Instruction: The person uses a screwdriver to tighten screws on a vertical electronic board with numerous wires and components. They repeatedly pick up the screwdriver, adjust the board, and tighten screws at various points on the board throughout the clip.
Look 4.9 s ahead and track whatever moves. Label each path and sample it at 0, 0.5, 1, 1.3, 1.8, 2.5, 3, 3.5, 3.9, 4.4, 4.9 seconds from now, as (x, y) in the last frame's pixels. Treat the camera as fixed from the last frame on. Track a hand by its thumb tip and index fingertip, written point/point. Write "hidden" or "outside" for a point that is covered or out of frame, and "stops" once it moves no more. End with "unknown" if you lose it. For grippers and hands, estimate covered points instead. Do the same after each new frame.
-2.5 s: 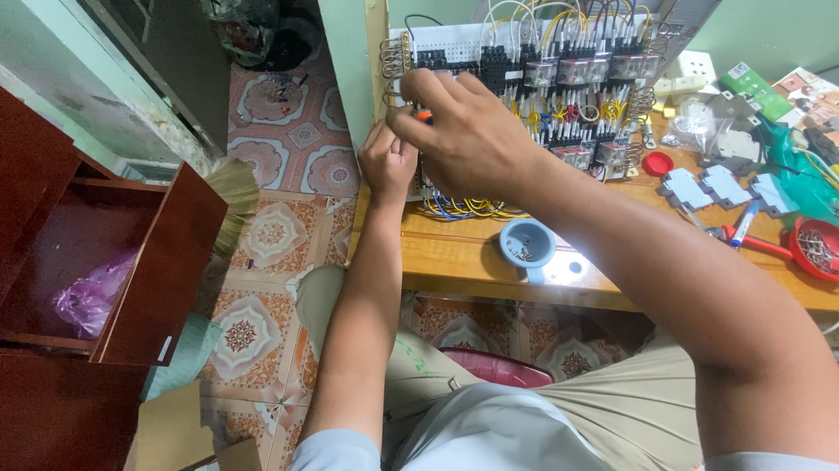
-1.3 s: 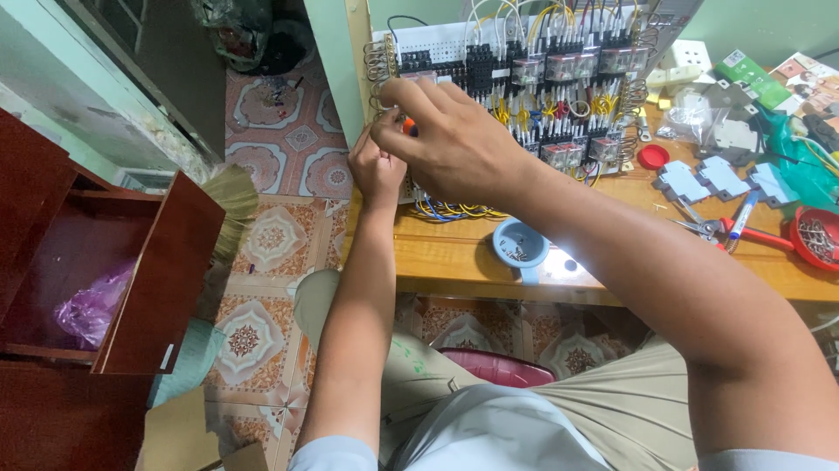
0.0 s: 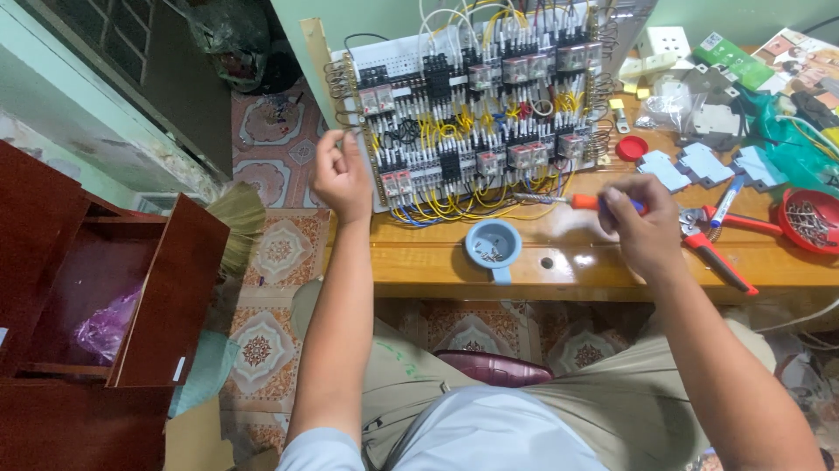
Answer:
orange and blue screwdriver: (585, 201) (610, 220) (605, 222) (595, 221) (602, 220) (576, 179) (353, 148) (348, 141) (343, 143) (330, 139) (333, 147)
left hand: (346, 137)/(345, 132) (503, 253)/(503, 248) (656, 242)/(684, 222) (829, 228)/outside outside (301, 137)/(291, 127) (354, 137)/(342, 132) (346, 137)/(337, 135) (340, 136)/(340, 136) (332, 141)/(345, 135) (331, 140)/(346, 139)
right hand: (613, 194)/(612, 191) (634, 209)/(643, 205) (625, 212)/(643, 193) (615, 208)/(638, 184) (623, 207)/(637, 185) (612, 175)/(619, 168) (362, 158)/(355, 152) (356, 154)/(355, 149) (350, 158)/(341, 149) (335, 151)/(322, 146) (340, 170)/(319, 154)

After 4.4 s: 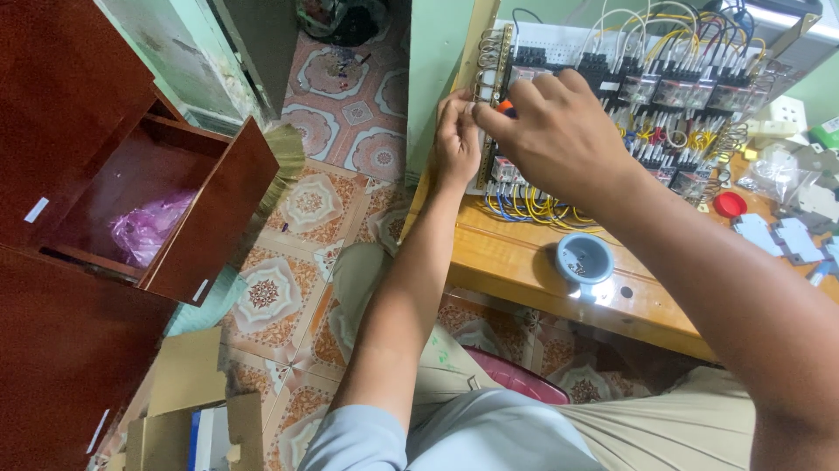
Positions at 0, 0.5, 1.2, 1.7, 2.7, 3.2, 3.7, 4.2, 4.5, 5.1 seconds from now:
orange and blue screwdriver: (505, 107) (503, 116) (502, 102) (506, 100) (513, 96) (520, 98) hidden hidden hidden hidden
left hand: (469, 110)/(477, 109) (466, 110)/(474, 113) (467, 111)/(472, 108) (465, 109)/(471, 101) (457, 111)/(456, 126) (458, 110)/(453, 98) (448, 108)/(449, 100) (492, 108)/(491, 97) (491, 111)/(489, 105) (491, 114)/(488, 119)
right hand: (501, 121)/(495, 112) (498, 141)/(486, 120) (491, 121)/(487, 104) (499, 112)/(497, 100) (511, 113)/(491, 98) (519, 108)/(503, 98) (512, 111)/(490, 96) (513, 122)/(503, 106) (516, 124)/(504, 106) (524, 108)/(507, 97)

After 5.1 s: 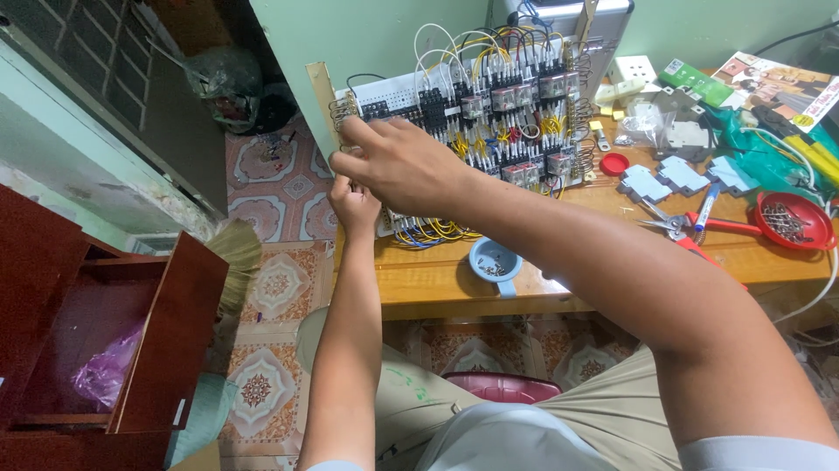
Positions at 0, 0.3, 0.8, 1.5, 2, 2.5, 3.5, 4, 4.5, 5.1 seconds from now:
orange and blue screwdriver: hidden hidden hidden hidden hidden (419, 166) (575, 221) (626, 240) (602, 247) (587, 246)
left hand: (369, 166)/(367, 171) (359, 165)/(365, 184) (361, 164)/(365, 176) (362, 161)/(364, 166) (364, 161)/(364, 161) (362, 163)/(360, 157) (801, 231)/(796, 225) (652, 245)/(659, 235) (601, 235)/(579, 217) (779, 206)/(795, 190)
right hand: (361, 163)/(344, 160) (359, 166)/(337, 161) (357, 164)/(335, 161) (351, 165)/(322, 166) (355, 173)/(327, 163) (437, 172)/(428, 172) (628, 222)/(622, 225) (605, 238)/(606, 226) (620, 229)/(618, 223) (632, 232)/(626, 237)

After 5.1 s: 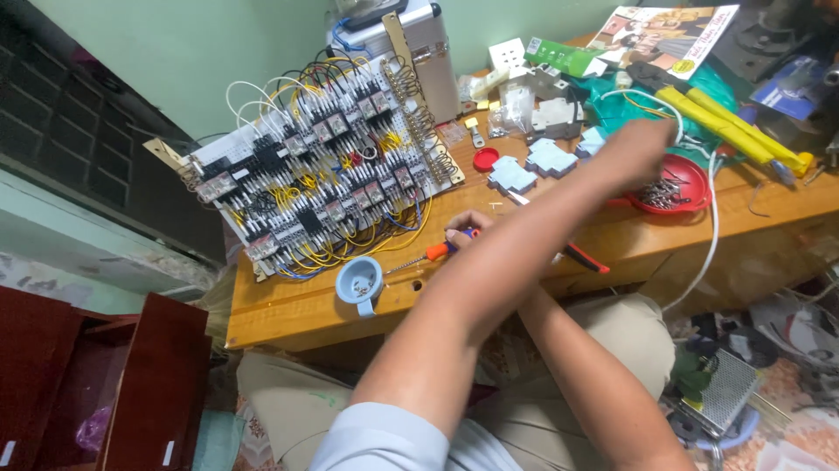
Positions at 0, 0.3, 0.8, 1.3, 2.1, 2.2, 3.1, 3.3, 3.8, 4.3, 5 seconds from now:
orange and blue screwdriver: (438, 251) (435, 254) (443, 254) (444, 249) (158, 228) (153, 227) hidden hidden hidden hidden hidden
left hand: (655, 167)/(667, 146) (680, 166)/(682, 163) (706, 202)/(731, 179) (249, 183)/(251, 177) (212, 207)/(212, 203) (213, 207)/(208, 199) (215, 197)/(207, 198) (212, 201)/(205, 199) (217, 204)/(205, 199) (195, 203)/(199, 201) (181, 221)/(194, 226)
right hand: (474, 230)/(480, 234) (469, 230)/(471, 234) (466, 230)/(471, 238) (458, 231)/(458, 227) (178, 235)/(161, 228) (171, 234)/(150, 229) (158, 237)/(162, 230) (147, 235)/(154, 232) (145, 236)/(147, 233) (172, 236)/(137, 229) (161, 237)/(154, 225)

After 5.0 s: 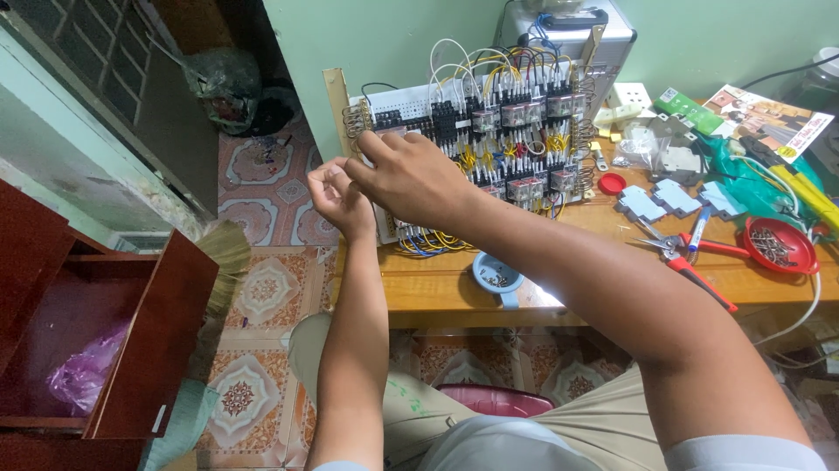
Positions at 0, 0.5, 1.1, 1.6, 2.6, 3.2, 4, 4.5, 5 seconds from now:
left hand: (336, 166)/(344, 175) (340, 171)/(339, 181) (370, 161)/(357, 147) (370, 161)/(359, 146) (372, 159)/(364, 147) (372, 161)/(366, 149) stops
right hand: (358, 180)/(356, 165) (370, 161)/(360, 163) (370, 172)/(364, 164) (385, 169)/(368, 161) (379, 158)/(356, 157) (384, 165)/(359, 153) (379, 161)/(361, 155) (381, 165)/(361, 154) (374, 171)/(369, 160)

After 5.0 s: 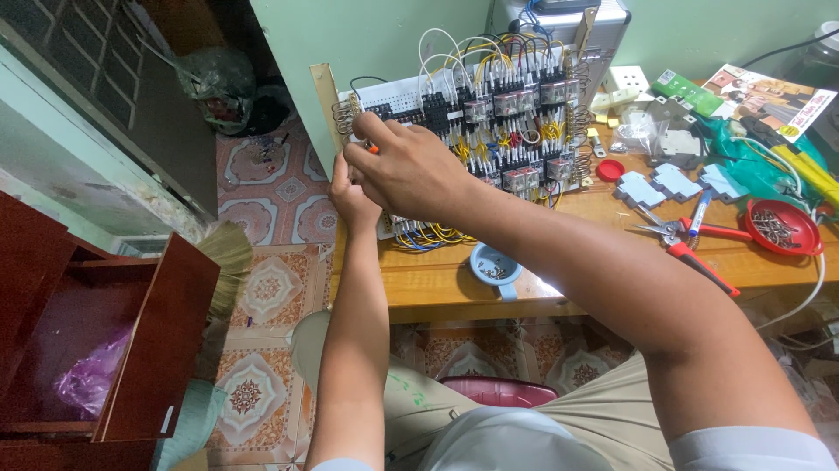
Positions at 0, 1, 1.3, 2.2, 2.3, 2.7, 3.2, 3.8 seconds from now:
orange and blue screwdriver: (374, 149) (374, 147) (372, 148) (375, 150) (375, 149) (373, 153) (461, 165) (593, 228)
left hand: (364, 156)/(362, 147) (363, 156)/(365, 150) (364, 157)/(366, 151) (365, 155)/(369, 149) (364, 154)/(369, 149) (363, 155)/(369, 149) (363, 150)/(361, 144) (497, 260)/(502, 257)
right hand: (363, 166)/(357, 155) (375, 162)/(355, 153) (370, 161)/(350, 150) (370, 165)/(358, 153) (379, 161)/(360, 153) (372, 170)/(353, 155) (483, 167)/(474, 169) (615, 225)/(616, 220)

